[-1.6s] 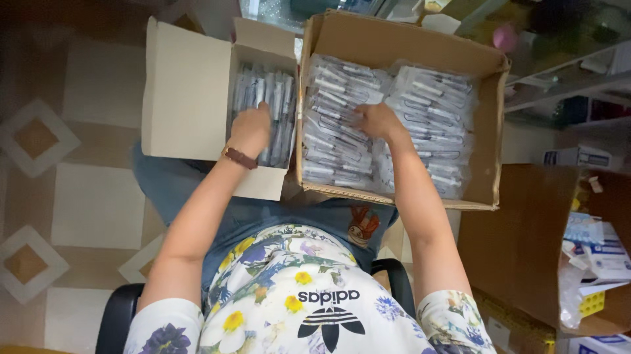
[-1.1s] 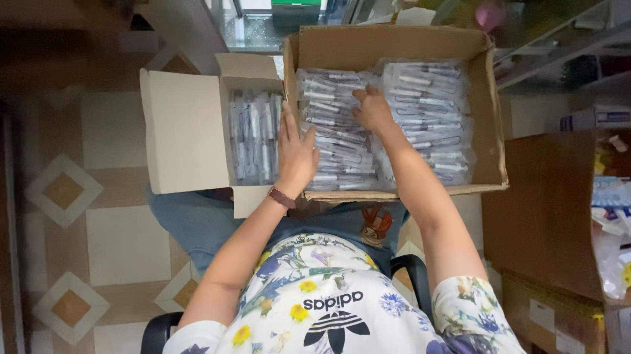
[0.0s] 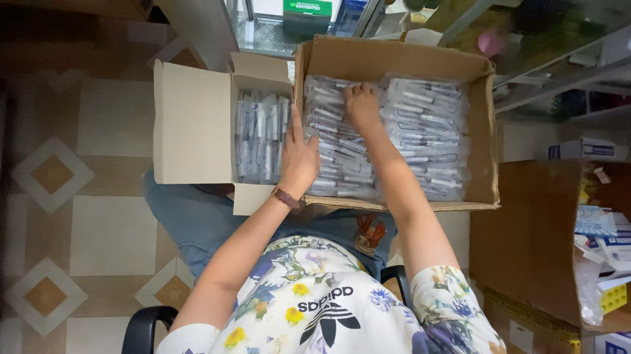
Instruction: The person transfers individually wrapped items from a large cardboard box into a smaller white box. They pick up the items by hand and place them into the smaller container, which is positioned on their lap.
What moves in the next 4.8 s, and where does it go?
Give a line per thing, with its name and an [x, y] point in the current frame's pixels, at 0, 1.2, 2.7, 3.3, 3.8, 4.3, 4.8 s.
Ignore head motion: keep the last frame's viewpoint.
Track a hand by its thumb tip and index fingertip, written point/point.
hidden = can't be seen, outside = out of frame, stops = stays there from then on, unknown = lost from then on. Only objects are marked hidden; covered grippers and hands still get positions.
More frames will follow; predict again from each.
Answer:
syringe in clear wrapper: [345, 90] [298, 115] [245, 125] hidden hidden hidden hidden
left hand: [313, 149]/[313, 141] [275, 116]/[277, 110] [248, 154]/[239, 130] [278, 144]/[278, 120] [314, 151]/[317, 131] [311, 149]/[317, 135] [310, 149]/[313, 137]
right hand: [350, 99]/[350, 91] [329, 140]/[321, 142] [332, 150]/[331, 133] [345, 139]/[346, 125] [339, 156]/[339, 140] [334, 142]/[327, 134] [343, 129]/[341, 128]

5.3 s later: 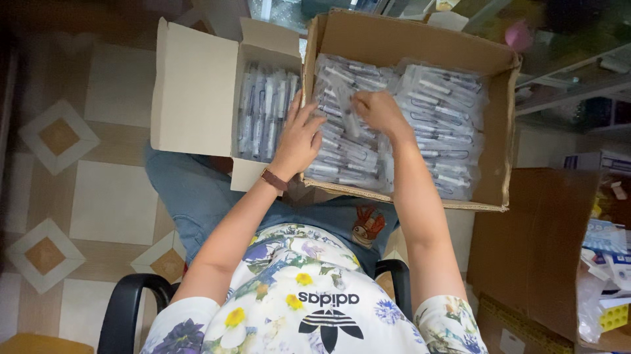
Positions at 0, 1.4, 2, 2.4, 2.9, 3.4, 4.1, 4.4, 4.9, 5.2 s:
syringe in clear wrapper: [347, 106] [247, 108] [250, 106] [246, 106] [245, 100] [247, 98] [250, 97] stops
left hand: [317, 132]/[323, 122] [258, 101]/[264, 90] [257, 91]/[262, 79] [250, 115]/[249, 113] [252, 129]/[252, 122] [249, 119]/[248, 117] [253, 119]/[252, 119] [253, 108]/[251, 104] [329, 136]/[332, 109] [327, 135]/[330, 120]
right hand: [357, 102]/[356, 103] [351, 108]/[352, 102] [361, 113]/[358, 106] [354, 116]/[353, 108] [351, 119]/[350, 110] [351, 119]/[351, 110] [351, 122]/[351, 111] [355, 122]/[354, 111] [357, 130]/[352, 118] [350, 136]/[352, 125]

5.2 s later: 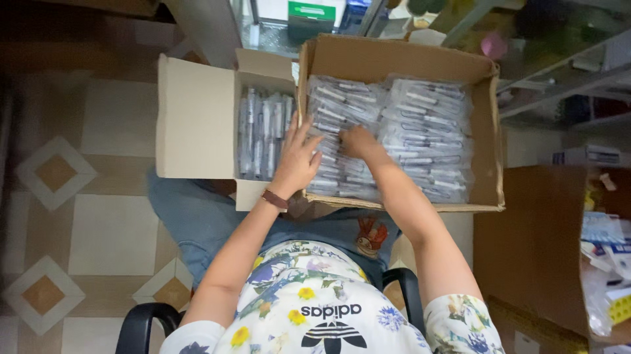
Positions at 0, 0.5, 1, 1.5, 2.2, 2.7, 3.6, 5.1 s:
syringe in clear wrapper: [345, 140] [356, 107] [351, 93] [264, 82] [273, 126] [269, 125] [271, 123] hidden
left hand: [320, 153]/[322, 138] [316, 150]/[319, 138] [337, 140]/[330, 127] [271, 119]/[254, 95] [267, 149]/[272, 129] [261, 144]/[262, 113] [269, 159]/[273, 114] [318, 144]/[311, 109]
right hand: [342, 151]/[344, 140] [351, 111]/[355, 109] [349, 97]/[340, 103] [340, 105]/[337, 105] [347, 129]/[345, 121] [344, 132]/[343, 124] [344, 138]/[344, 126] [343, 160]/[343, 151]

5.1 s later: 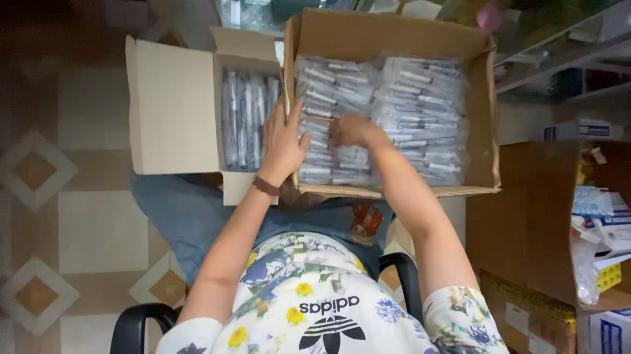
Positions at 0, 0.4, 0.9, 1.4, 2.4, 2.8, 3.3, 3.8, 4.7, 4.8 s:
syringe in clear wrapper: hidden [331, 135] [334, 104] [323, 146] [184, 59] [202, 73] [161, 73] [204, 71] [228, 110] [228, 108]
left hand: [308, 133]/[299, 97] [305, 135]/[303, 110] [301, 126]/[295, 101] [301, 131]/[316, 113] [224, 105]/[216, 102] [236, 111]/[226, 108] [176, 75]/[154, 64] [210, 108]/[185, 69] [225, 116]/[215, 101] [224, 118]/[218, 103]
right hand: [335, 147]/[334, 138] [330, 147]/[328, 136] [331, 106]/[335, 115] [324, 132]/[323, 139] [338, 129]/[337, 118] stops

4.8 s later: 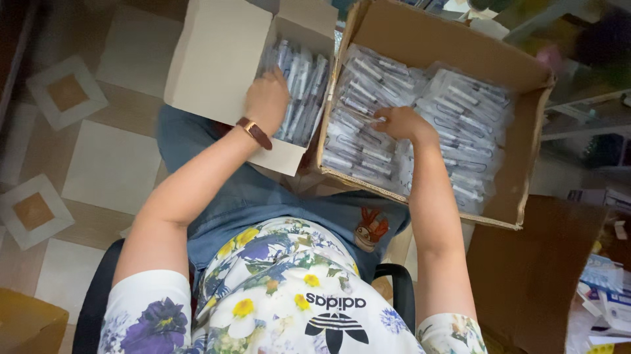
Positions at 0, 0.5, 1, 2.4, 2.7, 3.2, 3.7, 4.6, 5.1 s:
syringe in clear wrapper: hidden hidden hidden [373, 127] [370, 124] [383, 107] [358, 100] [378, 91] [353, 99]
left hand: [273, 86]/[272, 69] [280, 81]/[275, 83] [262, 98]/[262, 99] [360, 135]/[365, 125] [359, 137]/[365, 131] [353, 135]/[362, 129] [369, 120]/[358, 114] [335, 74]/[349, 47] [326, 77]/[338, 70]
right hand: [374, 127]/[376, 115] [375, 127]/[378, 115] [376, 129]/[378, 116] [376, 139]/[374, 132] [373, 136]/[374, 133] [395, 109]/[400, 117] [374, 108]/[378, 118] [375, 106]/[371, 117] [371, 107]/[359, 114]

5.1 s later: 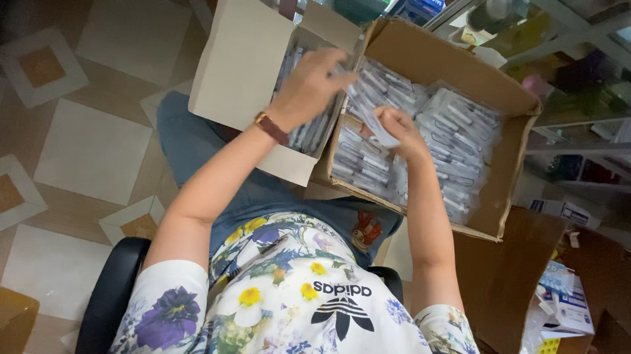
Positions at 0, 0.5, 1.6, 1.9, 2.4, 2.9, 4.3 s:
syringe in clear wrapper: [365, 106] [315, 93] [302, 116] [302, 118] [320, 104] [321, 101] hidden
left hand: [342, 82]/[355, 77] [305, 92]/[324, 96] [299, 106]/[316, 115] [296, 107]/[313, 118] [314, 94]/[334, 92] [307, 111]/[327, 72] [356, 132]/[365, 101]
right hand: [381, 116]/[367, 120] [374, 130]/[376, 123] [376, 137]/[376, 127] [373, 137]/[375, 126] [374, 138]/[374, 127] [374, 138]/[376, 127] [390, 125]/[399, 103]

